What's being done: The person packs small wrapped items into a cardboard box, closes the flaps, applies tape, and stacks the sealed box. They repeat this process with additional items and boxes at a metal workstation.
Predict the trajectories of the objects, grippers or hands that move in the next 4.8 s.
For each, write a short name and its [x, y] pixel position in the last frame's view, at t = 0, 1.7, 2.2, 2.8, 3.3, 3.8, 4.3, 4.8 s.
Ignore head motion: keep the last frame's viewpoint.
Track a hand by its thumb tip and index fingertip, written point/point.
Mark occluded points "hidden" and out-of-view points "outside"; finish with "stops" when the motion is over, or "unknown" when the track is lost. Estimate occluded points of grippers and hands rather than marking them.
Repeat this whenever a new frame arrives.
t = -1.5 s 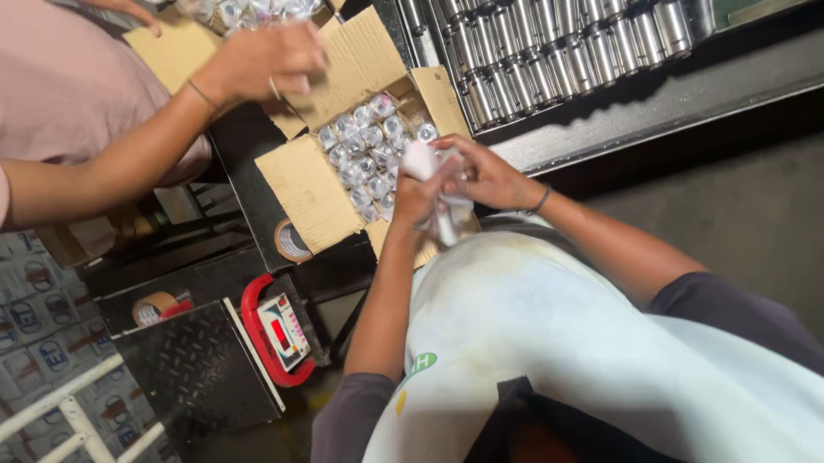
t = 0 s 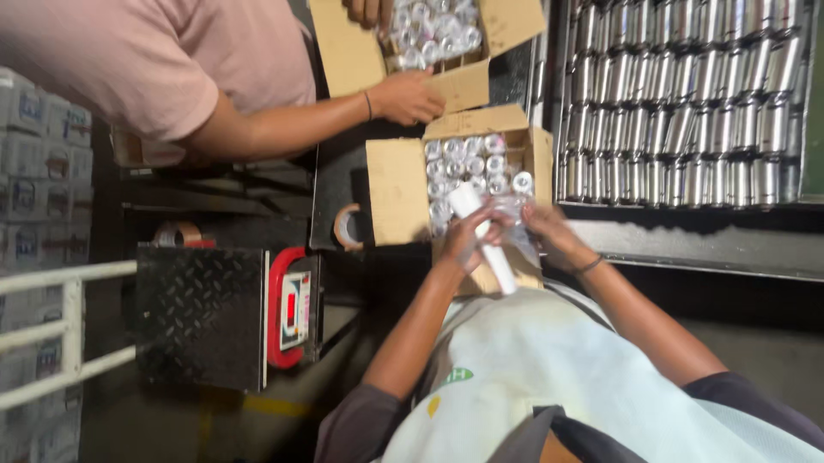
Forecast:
white cardboard box with blue logo: [474, 186] [474, 186] [474, 186] [474, 186] [476, 190] [458, 232] [464, 234] [465, 230]
bundle of small plastic sleeves: [483, 238] [486, 203] [494, 221] [415, 271] [428, 274] [378, 220] [422, 233] [423, 266]
shiny steel pin: hidden hidden [537, 220] [530, 145] [532, 156] hidden hidden hidden
left hand: [497, 208]/[505, 208] [508, 205]/[495, 208] [514, 204]/[518, 206] [440, 260]/[429, 253] [452, 236]/[450, 236] [416, 227]/[349, 197] [462, 217]/[456, 186] [470, 251]/[465, 227]
right hand: [523, 208]/[516, 190] [648, 144]/[681, 138] [537, 220]/[523, 210] [519, 147]/[521, 141] [554, 242]/[554, 258] [479, 232]/[488, 213] [537, 232]/[546, 215] [399, 226]/[400, 191]

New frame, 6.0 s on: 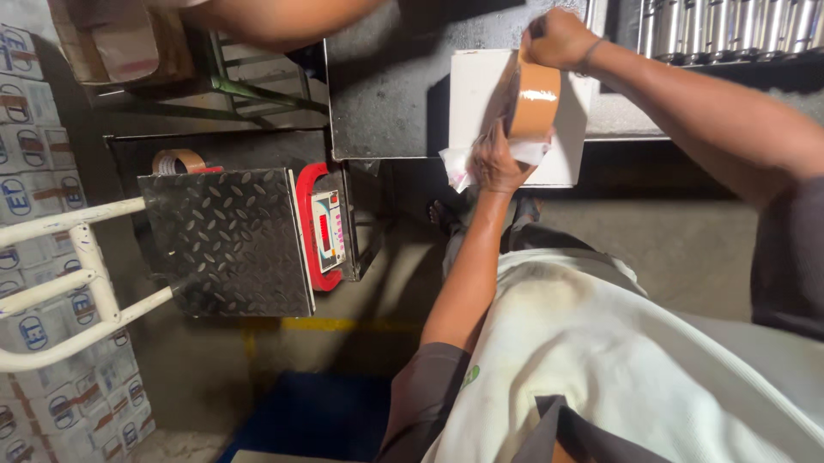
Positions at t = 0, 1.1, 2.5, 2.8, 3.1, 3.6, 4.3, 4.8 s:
white cardboard box with blue logo: [518, 118] [513, 106] [516, 126] [320, 205] [251, 214] [245, 213] [444, 305] [752, 459]
roll of brown packing tape: [532, 103] [518, 218] [376, 104] [376, 104] [376, 104] [376, 104] hidden hidden
bundle of small plastic sleeves: [479, 159] [493, 211] [460, 201] [342, 292] [286, 290] [263, 300] [574, 354] [796, 392]
left hand: [545, 143]/[508, 114] [509, 190]/[502, 184] [467, 199]/[469, 193] [329, 274]/[325, 268] [273, 280]/[270, 287] [222, 291]/[236, 289] [480, 328]/[484, 319] [788, 410]/[764, 398]
right hand: [520, 42]/[524, 35] [496, 208]/[499, 206] [551, 17]/[533, 30] [293, 90]/[300, 104] [212, 105]/[231, 115] [198, 119]/[215, 131] [367, 299]/[375, 296] outside

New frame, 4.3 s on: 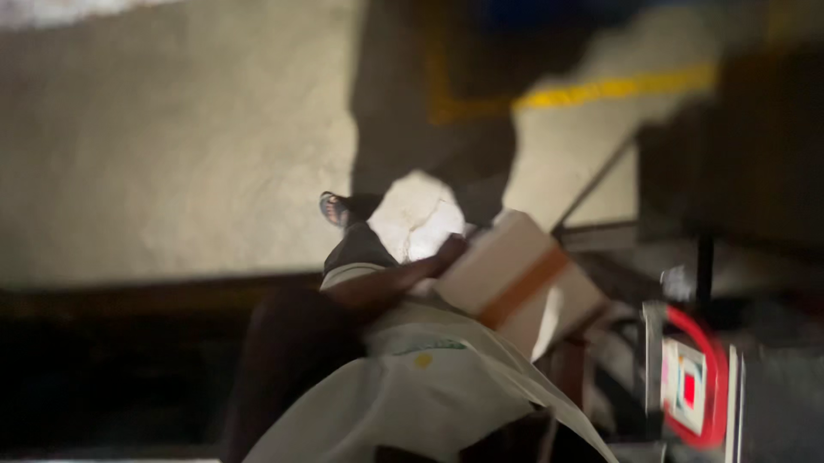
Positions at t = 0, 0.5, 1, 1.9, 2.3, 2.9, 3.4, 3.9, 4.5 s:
white cardboard box with blue logo: [521, 286] [180, 158] outside outside outside hidden hidden hidden hidden
bundle of small plastic sleeves: [381, 240] [166, 215] outside outside outside [87, 75] [248, 118] [417, 163] [498, 262]
left hand: [474, 237]/[468, 240] [162, 195]/[186, 198] outside outside outside [79, 89]/[85, 87] [155, 124]/[149, 115] [445, 198]/[442, 193] [494, 282]/[492, 276]
right hand: [614, 309]/[599, 291] [164, 66]/[161, 86] outside outside outside outside [274, 366]/[275, 360] [365, 368]/[371, 368] outside

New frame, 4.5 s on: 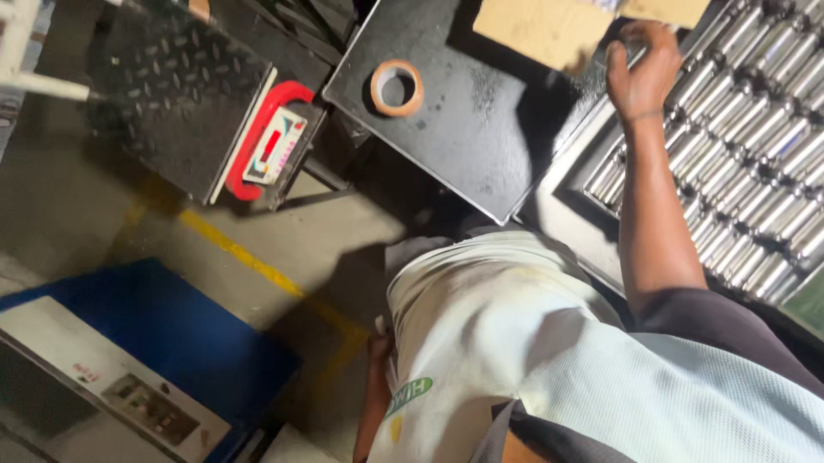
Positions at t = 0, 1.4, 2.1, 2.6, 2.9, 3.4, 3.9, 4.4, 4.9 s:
white cardboard box with blue logo: [579, 18] [516, 186] [523, 188] stops
bundle of small plastic sleeves: [382, 328] [447, 180] [472, 153] [454, 154] [456, 178] [467, 169] [490, 216] [539, 188] [522, 181]
left hand: [398, 314]/[398, 313] [469, 209]/[484, 164] [480, 186]/[484, 148] [474, 177]/[480, 144] [481, 197]/[475, 143] [478, 194]/[466, 151] [503, 186]/[516, 181] [540, 203]/[536, 193] [535, 192]/[528, 183]
right hand: [612, 51]/[619, 36] [534, 240]/[547, 235] [491, 204]/[510, 200] [454, 188]/[480, 186] [502, 196]/[508, 195] [492, 224]/[500, 219] [536, 195]/[539, 194] [550, 236]/[567, 220] [652, 221]/[652, 231]

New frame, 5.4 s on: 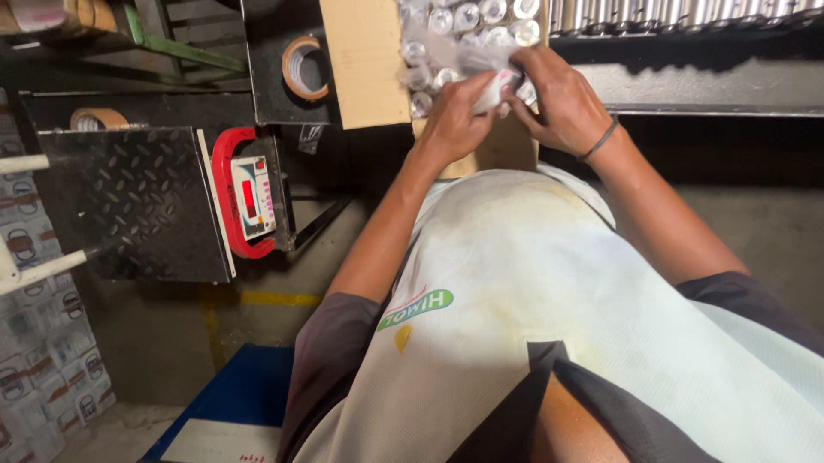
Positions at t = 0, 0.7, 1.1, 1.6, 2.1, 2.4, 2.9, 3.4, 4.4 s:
white cardboard box with blue logo: [463, 58] [463, 58] [462, 27] [441, 93] [451, 98] stops
roll of brown packing tape: [308, 68] [308, 68] [308, 68] [308, 68] [308, 68] [308, 68] [308, 68] [330, 82] [462, 83]
bundle of small plastic sleeves: [489, 93] [395, 150] [434, 134] [347, 84] [410, 110] [403, 117] [418, 133] [403, 131] [416, 131]
shiny steel pin: [511, 75] [471, 80] [463, 75] hidden hidden hidden hidden hidden hidden
left hand: [497, 103]/[506, 72] [413, 140]/[405, 139] [447, 111]/[440, 101] [401, 104]/[339, 56] [427, 92]/[419, 48] [445, 97]/[438, 50] [463, 131]/[460, 100] [459, 108]/[457, 74] [468, 121]/[445, 84]
right hand: [520, 74]/[520, 61] [462, 82]/[469, 65] [588, 60]/[547, 68] [494, 73]/[526, 10] [449, 151]/[454, 96] [535, 88]/[561, 49] [447, 59]/[457, 35] [369, 86]/[348, 60] [456, 31]/[457, 27]

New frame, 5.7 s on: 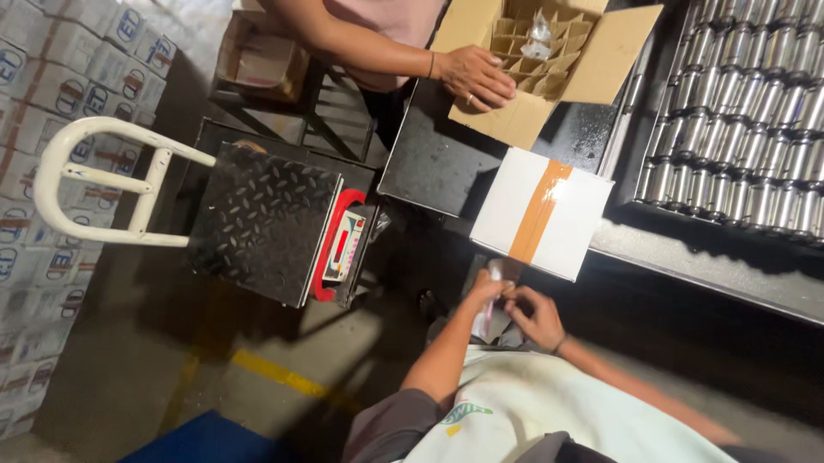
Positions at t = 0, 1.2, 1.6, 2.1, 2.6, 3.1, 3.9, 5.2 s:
white cardboard box with blue logo: [541, 213] [541, 243] [529, 246] [297, 235] [287, 247] [329, 234] outside outside
roll of brown packing tape: [519, 309] [426, 161] [426, 161] [426, 161] [426, 161] [426, 161] hidden hidden
bundle of small plastic sleeves: [489, 296] [469, 271] [463, 292] [276, 321] [239, 328] [269, 306] outside outside
left hand: [521, 273]/[506, 273] [470, 233]/[476, 237] [455, 293]/[458, 290] [267, 292]/[252, 291] [221, 297]/[231, 302] [278, 276]/[287, 279] outside outside
right hand: [507, 283]/[506, 279] [568, 188]/[562, 185] [566, 167]/[545, 167] [293, 155]/[298, 164] [330, 158]/[331, 165] [282, 177]/[280, 188] outside outside

